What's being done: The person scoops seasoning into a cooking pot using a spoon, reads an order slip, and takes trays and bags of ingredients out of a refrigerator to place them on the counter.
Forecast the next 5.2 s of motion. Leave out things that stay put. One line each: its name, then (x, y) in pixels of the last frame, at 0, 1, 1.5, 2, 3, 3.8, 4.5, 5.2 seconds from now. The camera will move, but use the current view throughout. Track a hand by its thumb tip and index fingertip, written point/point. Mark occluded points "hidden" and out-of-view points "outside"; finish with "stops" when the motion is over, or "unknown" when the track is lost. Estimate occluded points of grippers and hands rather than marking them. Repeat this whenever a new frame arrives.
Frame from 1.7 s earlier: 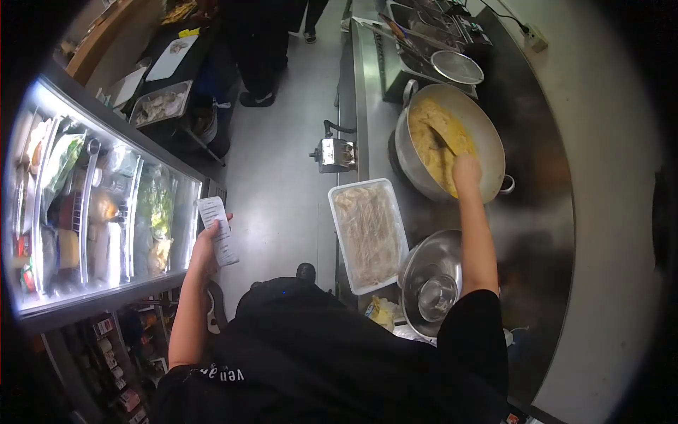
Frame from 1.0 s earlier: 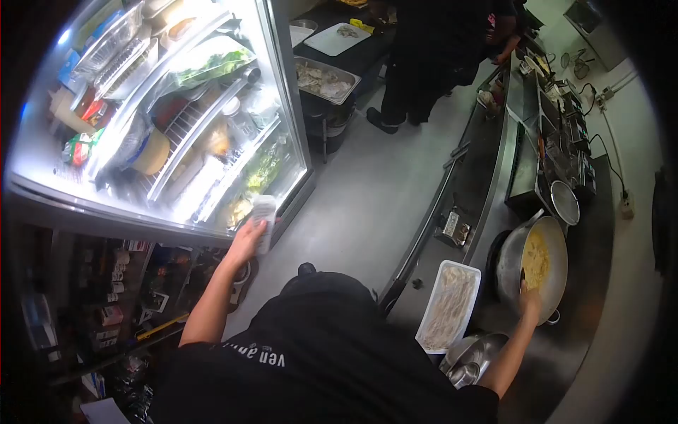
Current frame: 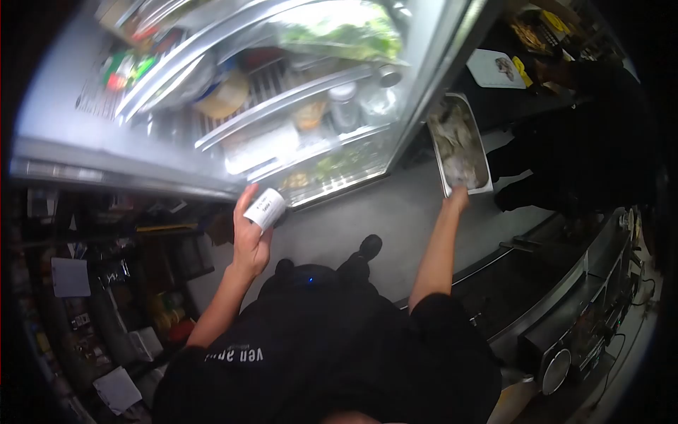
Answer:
white paper order slip: (265, 209) (142, 210) (241, 347) (291, 318) (269, 235) (279, 227) (283, 295) (270, 257)
deep steel pan of bagged ingredients: (459, 145) (280, 315) (274, 331) (289, 287) (329, 217) hidden hidden hidden
glass refrigerator door: (254, 101) (254, 186) (352, 228) (451, 277) (450, 238) (450, 238) (498, 231) (399, 239)
left hand: (264, 228)/(271, 205) (145, 221)/(152, 204) (240, 356)/(244, 351) (278, 308)/(289, 311) (279, 233)/(276, 233) (270, 213)/(292, 219) (276, 273)/(307, 290) (265, 257)/(287, 251)
right hand: (458, 186)/(457, 183) (299, 347)/(300, 347) (289, 357)/(290, 358) (299, 323)/(300, 322) (341, 253)/(341, 252) (328, 218)/(337, 216) (566, 358)/(573, 334) (368, 230)/(369, 230)

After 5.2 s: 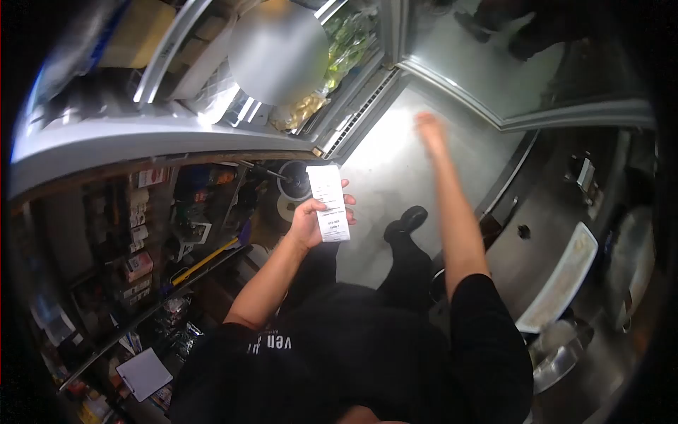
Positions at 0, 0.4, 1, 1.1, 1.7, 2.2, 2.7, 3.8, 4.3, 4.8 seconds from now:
white paper order slip: (329, 202) (307, 163) (329, 153) (332, 152) (332, 152) (319, 160) (307, 167) (629, 298) (641, 259) outside
glass refrigerator door: (519, 58) (519, 58) (519, 58) (519, 58) (519, 58) (519, 58) (519, 58) hidden outside outside
plastic bag of pale ingredients: hidden hidden hidden hidden hidden hidden hidden hidden (520, 105) (464, 106)
left hand: (321, 204)/(347, 182) (302, 176)/(321, 154) (324, 164)/(338, 146) (327, 162)/(341, 145) (328, 161)/(340, 146) (315, 171)/(330, 155) (303, 178)/(318, 159) (602, 339)/(624, 299) (628, 294)/(636, 265) (496, 36)/(500, 15)
right hand: (425, 112)/(426, 113) (304, 114)/(318, 108) (315, 115)/(323, 107) (316, 118)/(327, 114) (319, 122)/(334, 116) (331, 85)/(333, 82) (332, 86)/(339, 78) unknown

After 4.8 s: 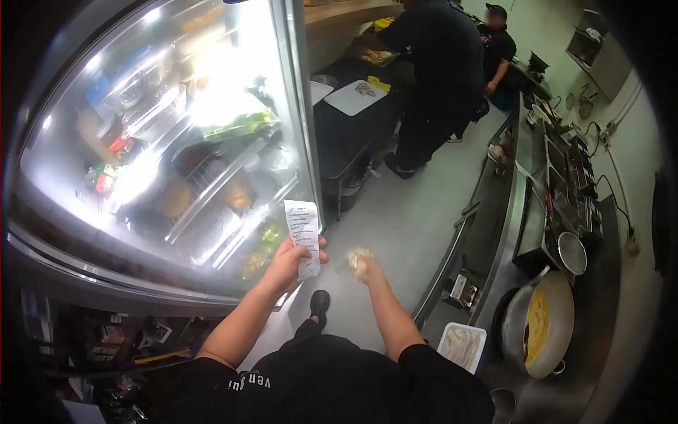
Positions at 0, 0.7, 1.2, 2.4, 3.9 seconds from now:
white paper order slip: (303, 238) (318, 168) (391, 219) (399, 362) outside
plastic bag of pale ingredients: (359, 262) (348, 93) (348, 93) (348, 93) hidden
left hand: (308, 254)/(318, 239) (318, 171)/(328, 160) (379, 233)/(405, 213) (372, 366)/(425, 361) outside
right hand: (360, 255)/(357, 252) (343, 214)/(346, 214) (387, 304)/(387, 303) (430, 324)/(422, 314) outside

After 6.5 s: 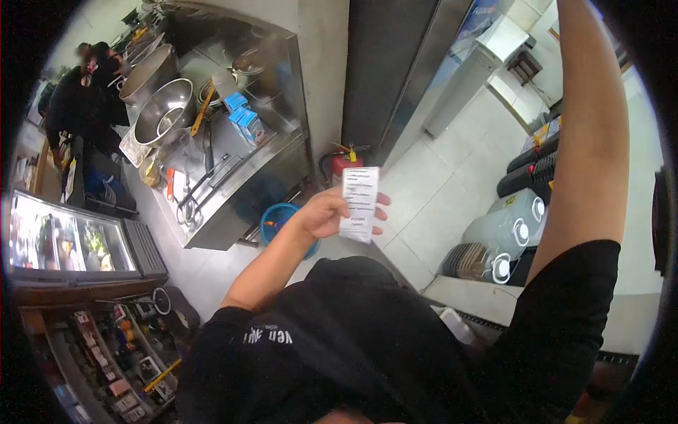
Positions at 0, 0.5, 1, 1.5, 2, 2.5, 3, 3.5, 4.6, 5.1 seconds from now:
white paper order slip: hidden hidden hidden (426, 175) (281, 235) (98, 352) (54, 316) (45, 282) (109, 298) (114, 297)
glass refrigerator door: (69, 238) (69, 238) (69, 238) (69, 238) (69, 238) (69, 238) (69, 238) (72, 235) (105, 189) (105, 189)
steel upright freezer door: (450, 64) (477, 74) (496, 84) (510, 92) (468, 101) (356, 133) hidden hidden hidden hidden

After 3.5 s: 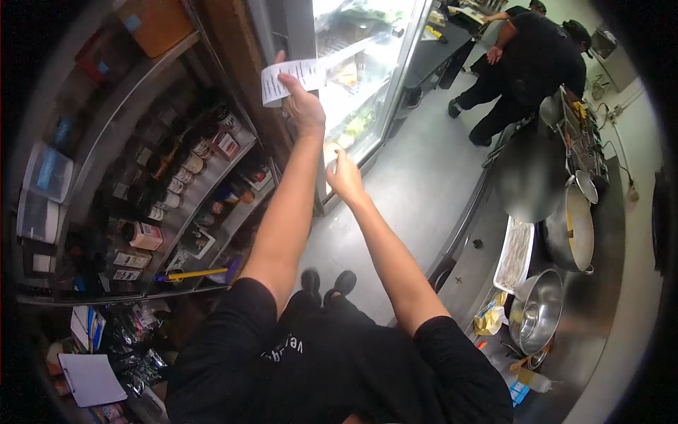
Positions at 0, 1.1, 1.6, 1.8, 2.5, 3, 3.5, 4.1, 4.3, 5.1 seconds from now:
white paper order slip: (291, 81) (293, 213) (297, 218) (306, 208) (513, 161) (537, 167) (538, 184) (454, 115) (444, 89) (450, 60)
deep steel pan of bagged ingredients: hidden hidden (328, 184) (333, 186) (374, 223) (439, 267) (513, 277) (474, 120) (448, 94) (419, 71)
glass refrigerator door: (366, 74) (443, 145) (443, 145) (443, 145) (446, 133) (462, 98) (489, 98) (383, 16) stops
shallow steel tray of raw meat: hidden (340, 178) (344, 180) (350, 185) (399, 235) (464, 284) (527, 307) (495, 147) (472, 110) (439, 75)
small plastic bag of seafood: hidden hidden hidden hidden (386, 190) (468, 228) (545, 242) (492, 90) (459, 64) (424, 40)
left hand: (279, 73)/(286, 51) (287, 205)/(296, 210) (295, 212)/(301, 217) (306, 203)/(312, 207) (507, 173)/(505, 176) (532, 177)/(532, 171) (538, 198)/(535, 188) (459, 112)/(451, 101) (448, 84)/(442, 79) (453, 57)/(442, 56)
right hand: (330, 169)/(336, 152) (338, 174)/(338, 182) (345, 187)/(346, 186) (355, 198)/(358, 197) (400, 268)/(400, 261) (451, 332)/(454, 323) (498, 345)/(499, 339) (494, 171)/(495, 169) (475, 132)/(476, 131) (456, 91)/(457, 96)

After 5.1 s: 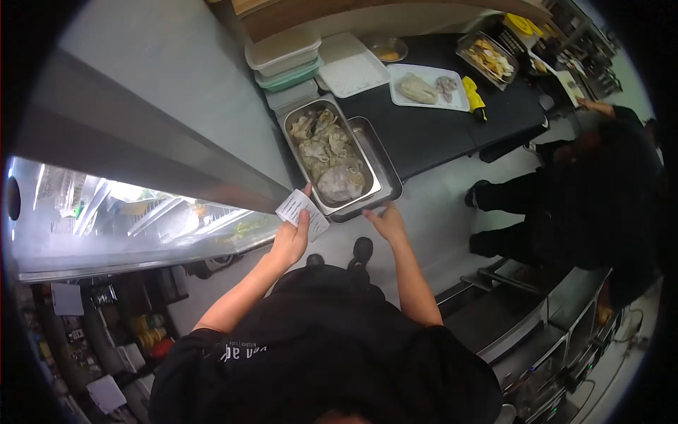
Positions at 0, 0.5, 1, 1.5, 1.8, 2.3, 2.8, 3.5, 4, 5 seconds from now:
white paper order slip: (302, 215) (290, 209) (301, 197) (301, 197) (300, 203) (306, 212) (299, 203) (286, 218) (201, 253) (99, 303)
deep steel pan of bagged ingredients: (329, 154) (342, 151) (389, 153) (342, 155) (342, 155) (342, 155) (342, 155) (342, 155) (348, 153) (313, 306)
shallow steel tray of raw meat: (358, 170) (338, 167) (338, 167) (338, 167) (338, 167) (338, 167) (338, 167) (338, 167) (325, 178) (289, 317)
small plastic bag of seafood: (325, 119) (327, 116) (375, 114) (330, 116) (335, 120) (431, 94) (435, 79) (435, 79) (435, 79) hidden
left hand: (306, 212)/(306, 191) (290, 204)/(289, 182) (303, 192)/(301, 173) (304, 192)/(301, 174) (295, 199)/(293, 184) (295, 195)/(308, 188) (313, 198)/(310, 193) (303, 227)/(299, 221) (211, 261)/(211, 258) (101, 290)/(90, 291)
right hand: (360, 215)/(372, 213) (375, 188)/(379, 181) (421, 194)/(423, 187) (376, 177)/(388, 184) (320, 127)/(335, 122) (428, 89)/(429, 92) (374, 156)/(383, 149) (368, 208)/(364, 203) (353, 199)/(358, 197) (314, 347)/(317, 344)

